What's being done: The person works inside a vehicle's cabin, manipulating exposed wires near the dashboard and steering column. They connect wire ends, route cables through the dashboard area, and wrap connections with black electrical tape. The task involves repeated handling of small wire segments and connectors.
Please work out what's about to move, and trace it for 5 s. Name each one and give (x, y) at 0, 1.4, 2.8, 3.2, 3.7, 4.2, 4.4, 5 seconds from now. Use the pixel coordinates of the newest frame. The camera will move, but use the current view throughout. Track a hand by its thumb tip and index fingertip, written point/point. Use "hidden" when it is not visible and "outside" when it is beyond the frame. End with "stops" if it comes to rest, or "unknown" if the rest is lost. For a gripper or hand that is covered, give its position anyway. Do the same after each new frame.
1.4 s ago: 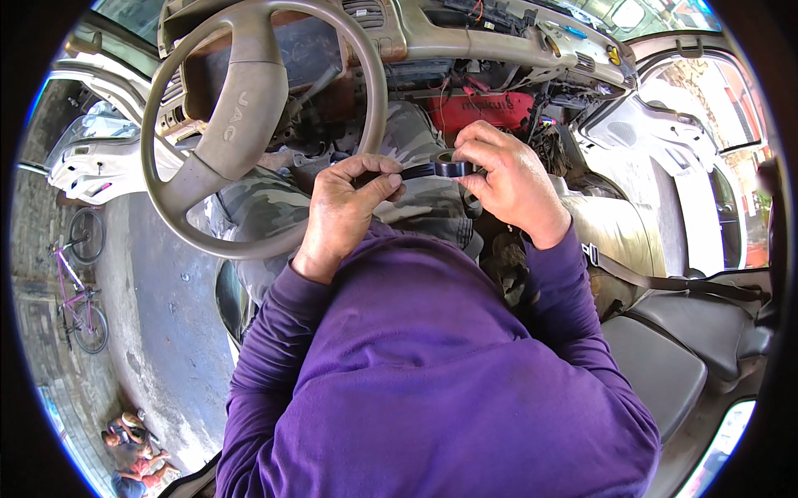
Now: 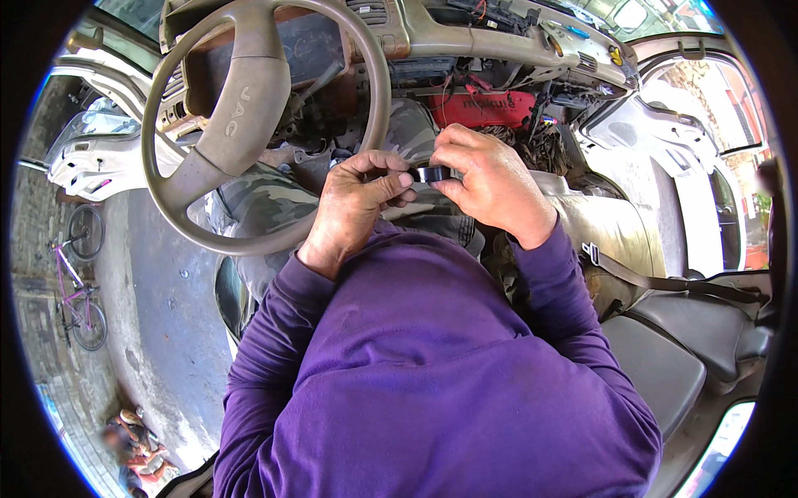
black electrical tape roll: (433, 173) (497, 172) (459, 169) (450, 168) (440, 175) (429, 183) (425, 189) (530, 161)
left hand: (401, 177)/(403, 165) (375, 178)/(378, 166) (384, 169)/(388, 157) (390, 174)/(393, 159) (392, 175)/(397, 163) (398, 180)/(397, 170) (391, 183)/(389, 173) (330, 186)/(324, 176)
right hand: (441, 185)/(440, 165) (489, 187)/(496, 167) (459, 185)/(463, 161) (452, 184)/(455, 163) (443, 190)/(443, 167) (423, 204)/(425, 177) (432, 208)/(435, 183) (523, 172)/(527, 156)

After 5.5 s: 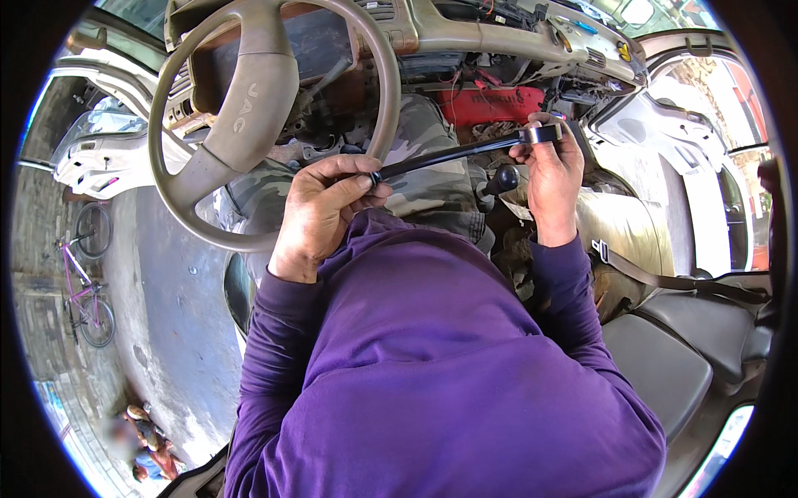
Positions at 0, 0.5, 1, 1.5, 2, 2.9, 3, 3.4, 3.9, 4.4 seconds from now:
black electrical tape roll: (541, 133) (526, 134) (503, 136) (487, 138) (478, 138) (458, 147) (448, 149) (441, 152) (435, 157) (418, 165)
left hand: (366, 176)/(370, 164) (372, 166)/(375, 155) (377, 165)/(378, 153) (380, 162)/(379, 152) (385, 162)/(384, 151) (392, 164)/(391, 150) (392, 167)/(392, 152) (397, 167)/(397, 153) (390, 168)/(397, 153) (391, 170)/(390, 158)
right hand: (537, 127)/(531, 118) (522, 121)/(515, 115) (499, 124)/(495, 120) (481, 124)/(477, 120) (467, 126)/(464, 124) (447, 133)/(446, 131) (440, 135)/(440, 133) (429, 139)/(432, 136) (428, 141)/(430, 140) (423, 167)/(421, 144)

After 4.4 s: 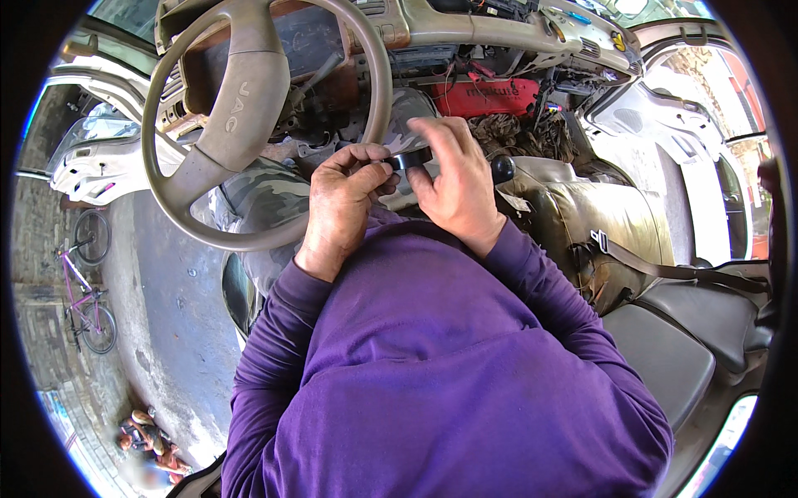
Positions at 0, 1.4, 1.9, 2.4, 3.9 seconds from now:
black electrical tape roll: (411, 158) (575, 122) (618, 135) (628, 127) (599, 123)
left hand: (384, 165)/(383, 153) (290, 190)/(288, 181) (262, 194)/(259, 182) (282, 183)/(284, 173) (318, 172)/(317, 162)
right hand: (417, 160)/(414, 137) (566, 108)/(571, 107) (616, 129)/(607, 126) (625, 111)/(608, 110) (593, 100)/(576, 108)

